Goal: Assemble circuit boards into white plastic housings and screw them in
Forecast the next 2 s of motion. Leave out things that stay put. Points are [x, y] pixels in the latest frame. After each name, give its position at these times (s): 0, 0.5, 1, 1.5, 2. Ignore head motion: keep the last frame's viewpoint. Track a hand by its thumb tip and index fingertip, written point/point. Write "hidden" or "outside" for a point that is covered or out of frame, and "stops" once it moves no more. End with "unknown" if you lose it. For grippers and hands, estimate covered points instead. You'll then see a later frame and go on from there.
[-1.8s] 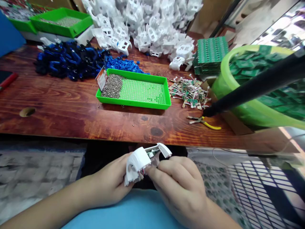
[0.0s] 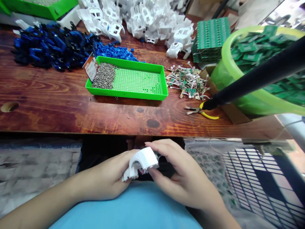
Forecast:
white plastic housing with circuit board: [142, 163] [144, 168] [146, 171] [144, 174] [142, 175]
left hand: [134, 175]/[149, 162] [134, 179]/[152, 165] [129, 181]/[148, 166] [130, 184]/[150, 174] [131, 182]/[148, 176]
right hand: [153, 169]/[145, 145] [154, 171]/[143, 153] [152, 173]/[147, 165] [156, 177]/[143, 166] [154, 180]/[142, 167]

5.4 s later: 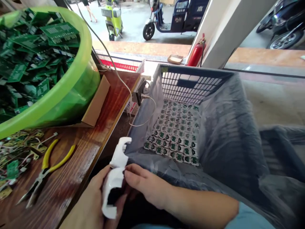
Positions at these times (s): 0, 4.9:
left hand: [117, 195]/[113, 166] outside

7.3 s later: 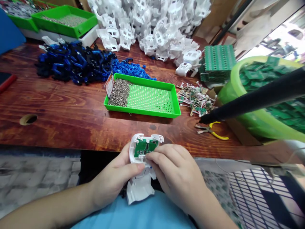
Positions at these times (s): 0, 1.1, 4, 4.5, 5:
white plastic housing: [142, 165] [142, 169] [137, 137] stops
green circuit board: [145, 149] [143, 157] [139, 126] stops
small blue plastic button: hidden hidden [96, 97] [113, 126] [133, 143]
left hand: [146, 162]/[148, 140] [147, 161]/[145, 149] [97, 100]/[99, 93] [113, 126]/[111, 121] [133, 145]/[131, 143]
right hand: [152, 160]/[147, 156] [152, 158]/[154, 151] unknown

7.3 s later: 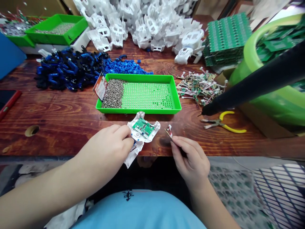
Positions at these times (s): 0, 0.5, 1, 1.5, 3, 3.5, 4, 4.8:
narrow circuit board with wire connector: [169, 134] [168, 165] [154, 187] [141, 190] [171, 145] [174, 139] [145, 184] [138, 180]
dark blue plastic piece: hidden hidden hidden hidden [58, 84] [66, 96] [127, 196] [130, 183]
left hand: [131, 144]/[130, 146] [149, 171]/[155, 153] [146, 189]/[151, 182] [128, 188]/[138, 189] [64, 82]/[66, 83] [72, 100]/[69, 97] [118, 188]/[141, 196] [138, 188]/[139, 157]
right hand: [174, 146]/[172, 139] [179, 165]/[176, 160] [164, 186]/[159, 185] [150, 197]/[146, 180] [173, 154]/[172, 144] [176, 148]/[178, 137] [156, 188]/[154, 183] [150, 183]/[141, 181]

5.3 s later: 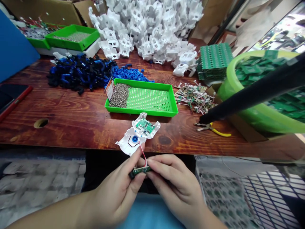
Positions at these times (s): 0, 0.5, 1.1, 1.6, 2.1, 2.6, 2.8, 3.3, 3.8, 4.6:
narrow circuit board with wire connector: [141, 170] [138, 174] [140, 188] [133, 165] [135, 158] [136, 161] [137, 172] [146, 178] [146, 183] [151, 189]
dark blue plastic piece: [133, 174] [130, 178] [141, 179] [124, 169] [130, 162] [130, 164] [130, 175] [142, 175] [144, 178] [147, 182]
left hand: [139, 178]/[143, 148] [133, 182]/[139, 148] [130, 189]/[139, 163] [131, 174]/[136, 143] [136, 158]/[141, 144] [136, 164]/[142, 143] [136, 180]/[141, 146] [134, 180]/[149, 169] [136, 185]/[151, 172] [137, 196]/[154, 178]
right hand: [153, 173]/[145, 162] [152, 176]/[143, 165] [156, 184]/[148, 178] [143, 176]/[142, 159] [138, 174]/[143, 157] [142, 175]/[144, 162] [146, 181]/[148, 171] [150, 179]/[153, 183] [152, 183]/[143, 184] [168, 191]/[167, 190]

